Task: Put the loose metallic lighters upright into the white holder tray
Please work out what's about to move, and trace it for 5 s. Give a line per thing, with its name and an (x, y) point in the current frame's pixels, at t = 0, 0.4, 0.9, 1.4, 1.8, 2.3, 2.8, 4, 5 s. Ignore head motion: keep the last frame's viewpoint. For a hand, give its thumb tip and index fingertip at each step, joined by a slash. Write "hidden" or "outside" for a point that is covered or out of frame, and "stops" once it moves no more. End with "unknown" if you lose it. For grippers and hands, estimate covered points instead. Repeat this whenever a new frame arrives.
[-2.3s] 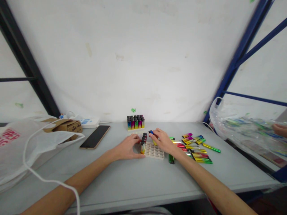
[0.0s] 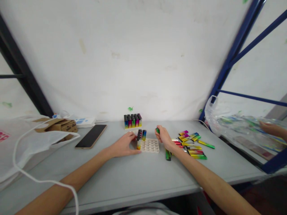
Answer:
green and gold metallic lighter: (158, 131) (156, 132) (155, 133) (146, 137) stops
magenta and gold metallic lighter: (183, 133) (183, 133) (183, 133) (183, 133) (183, 133) (183, 133) (179, 129) (157, 132) (154, 134)
right hand: (156, 125)/(159, 134) (155, 126)/(157, 135) (153, 125)/(149, 130) (146, 133)/(148, 136) (143, 141)/(148, 143) (184, 125)/(187, 126) (176, 129)/(179, 129) (152, 130)/(158, 137) (148, 132)/(150, 137)

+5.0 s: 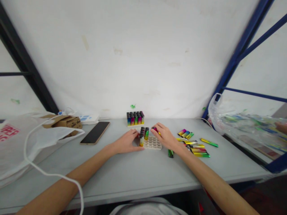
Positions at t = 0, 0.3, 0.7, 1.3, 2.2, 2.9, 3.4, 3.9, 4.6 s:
magenta and gold metallic lighter: (157, 131) (152, 135) (147, 136) (146, 136) (146, 136) (146, 136) (146, 136) (146, 136) hidden
silver and gold metallic lighter: (182, 140) (182, 140) (182, 140) (164, 135) (163, 123) (160, 129) (159, 129) (149, 138) (146, 138)
right hand: (151, 130)/(153, 134) (149, 132)/(154, 138) (144, 137)/(148, 136) (167, 136)/(168, 135) (160, 122)/(160, 125) (155, 128)/(161, 134) (154, 128)/(157, 132) (148, 135)/(154, 140) (163, 132)/(164, 134)

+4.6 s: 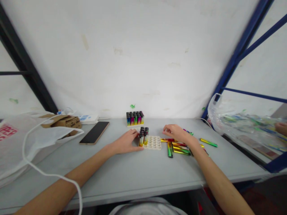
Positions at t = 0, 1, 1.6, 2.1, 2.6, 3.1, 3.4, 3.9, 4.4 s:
red and gold metallic lighter: (167, 140) (163, 130) (163, 129) (162, 129) (151, 141) (146, 140) stops
magenta and gold metallic lighter: (181, 132) (181, 132) (181, 132) (181, 132) (181, 132) (181, 132) (178, 132) (174, 131) (165, 134)
blue and gold metallic lighter: (185, 134) (185, 134) (185, 134) (185, 134) (185, 134) (185, 134) (183, 134) (180, 134) (177, 134)
right hand: (162, 132)/(164, 134) (162, 125)/(160, 126) (158, 127)/(163, 133) (156, 127)/(160, 133) (148, 137)/(154, 142) (144, 144)/(149, 143) (168, 127)/(169, 129) (172, 128)/(176, 128) (172, 128)/(173, 126)

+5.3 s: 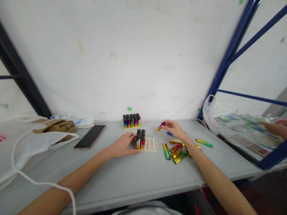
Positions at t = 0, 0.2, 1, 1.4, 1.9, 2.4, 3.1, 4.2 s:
magenta and gold metallic lighter: (161, 126) (164, 128) (160, 131) (158, 131) (152, 134) (148, 135) stops
blue and gold metallic lighter: (171, 134) (171, 134) (171, 134) (171, 134) (171, 134) (171, 134) (168, 131) (159, 133)
right hand: (161, 126)/(161, 126) (162, 121)/(161, 125) (154, 130)/(160, 136) (153, 130)/(157, 135) (150, 131)/(154, 136) (147, 136)/(150, 139) (165, 132)/(166, 133) (157, 128)/(160, 137)

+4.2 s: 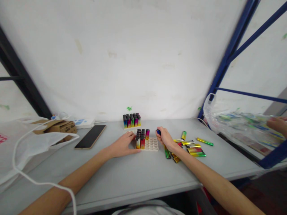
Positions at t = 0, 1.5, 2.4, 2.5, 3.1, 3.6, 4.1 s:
blue and gold metallic lighter: (159, 132) (147, 136) stops
green and gold metallic lighter: (183, 136) (183, 136) (157, 128) (158, 130) (159, 132) (159, 132) (153, 138)
right hand: (157, 127)/(160, 136) (157, 127)/(160, 132) (155, 130)/(153, 132) (153, 129)/(155, 135) (152, 131)/(159, 137) (152, 130)/(157, 136) (151, 133)/(157, 139)

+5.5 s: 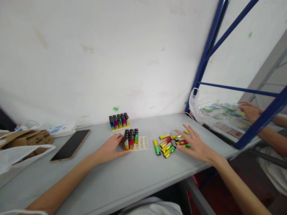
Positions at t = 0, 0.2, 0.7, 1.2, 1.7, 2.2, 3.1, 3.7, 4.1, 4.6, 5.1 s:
red and gold metallic lighter: (181, 143) (181, 143) (181, 143) (175, 137) (161, 121) (151, 128) (148, 129) (138, 142) stops
right hand: (178, 145)/(175, 132) (173, 147)/(171, 136) (182, 136)/(180, 135) (177, 138)/(178, 138) (160, 115)/(159, 117) (149, 121)/(152, 130) (146, 122)/(145, 131) (138, 137)/(141, 138) (135, 144)/(143, 145) (185, 128)/(184, 127) (171, 133)/(170, 133)

